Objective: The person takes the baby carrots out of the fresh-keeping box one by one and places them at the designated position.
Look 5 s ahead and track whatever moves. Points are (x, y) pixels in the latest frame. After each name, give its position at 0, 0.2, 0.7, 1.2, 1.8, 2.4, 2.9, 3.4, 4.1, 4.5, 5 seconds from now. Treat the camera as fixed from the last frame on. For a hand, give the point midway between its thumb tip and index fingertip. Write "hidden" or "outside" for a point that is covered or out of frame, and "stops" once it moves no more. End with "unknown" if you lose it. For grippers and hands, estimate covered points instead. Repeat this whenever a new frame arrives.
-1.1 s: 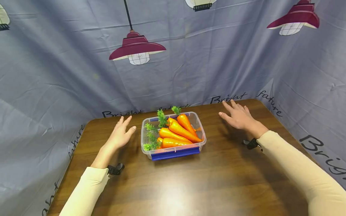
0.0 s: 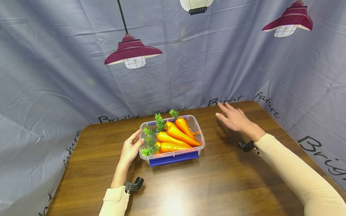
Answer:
orange carrot with green top: (184, 127) (184, 127) (184, 127) (184, 127) (184, 127) (182, 126) (183, 126) (182, 125) (194, 112) (208, 118) (207, 131)
right hand: (221, 108) (220, 108) (216, 108) (197, 109) (186, 113) (183, 121) (183, 123) (183, 122) (199, 102) (213, 109) (211, 121)

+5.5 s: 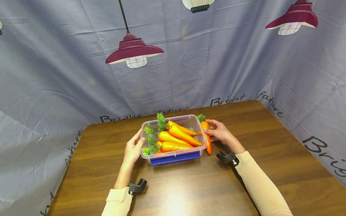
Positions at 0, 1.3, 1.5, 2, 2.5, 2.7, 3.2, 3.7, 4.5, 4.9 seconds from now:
orange carrot with green top: (183, 135) (183, 135) (183, 135) (183, 135) (183, 135) (183, 135) (182, 135) (182, 135) (182, 130) (189, 120)
right hand: (208, 126) (214, 122) (212, 118) (199, 113) (182, 123) (182, 125) (181, 131) (181, 131) (181, 124) (193, 112)

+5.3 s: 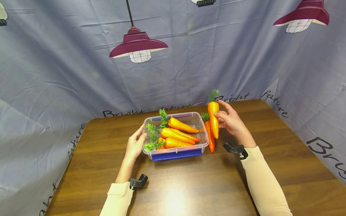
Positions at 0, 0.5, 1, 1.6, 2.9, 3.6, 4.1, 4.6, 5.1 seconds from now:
orange carrot with green top: (214, 118) (223, 128) (221, 132) (218, 133) (217, 132) (220, 133) (218, 132) stops
right hand: (220, 107) (227, 119) (224, 124) (220, 125) (221, 124) (226, 121) (224, 122) (221, 123) (225, 119)

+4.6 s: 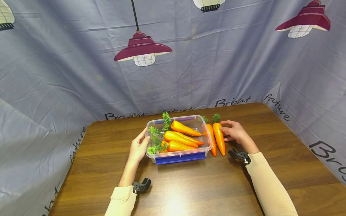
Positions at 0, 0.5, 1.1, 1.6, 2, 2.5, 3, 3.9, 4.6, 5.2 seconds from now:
orange carrot with green top: (178, 138) (178, 138) (178, 138) (178, 138) (176, 138) (176, 139) (176, 137) (207, 119) (234, 132) (231, 136)
right hand: (224, 126) (228, 122) (211, 113) (187, 126) (176, 136) (176, 136) (176, 133) (209, 110) (236, 123) (234, 126)

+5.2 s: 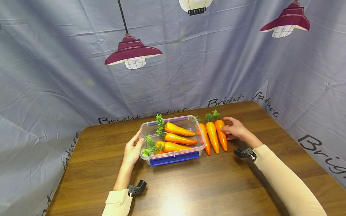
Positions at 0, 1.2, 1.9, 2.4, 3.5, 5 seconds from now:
orange carrot with green top: (176, 148) (176, 148) (176, 148) (176, 148) (177, 142) (235, 127)
right hand: (226, 125) (229, 123) (207, 116) (180, 132) (174, 140) (238, 119)

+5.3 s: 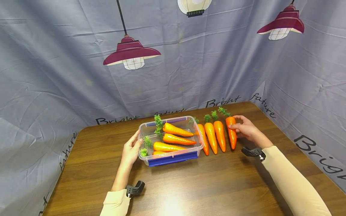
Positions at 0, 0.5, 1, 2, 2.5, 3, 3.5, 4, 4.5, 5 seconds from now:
right hand: (235, 122) (233, 124) (231, 125) (229, 125) (232, 124) (234, 118) (197, 117) (166, 139) (164, 145) (163, 145)

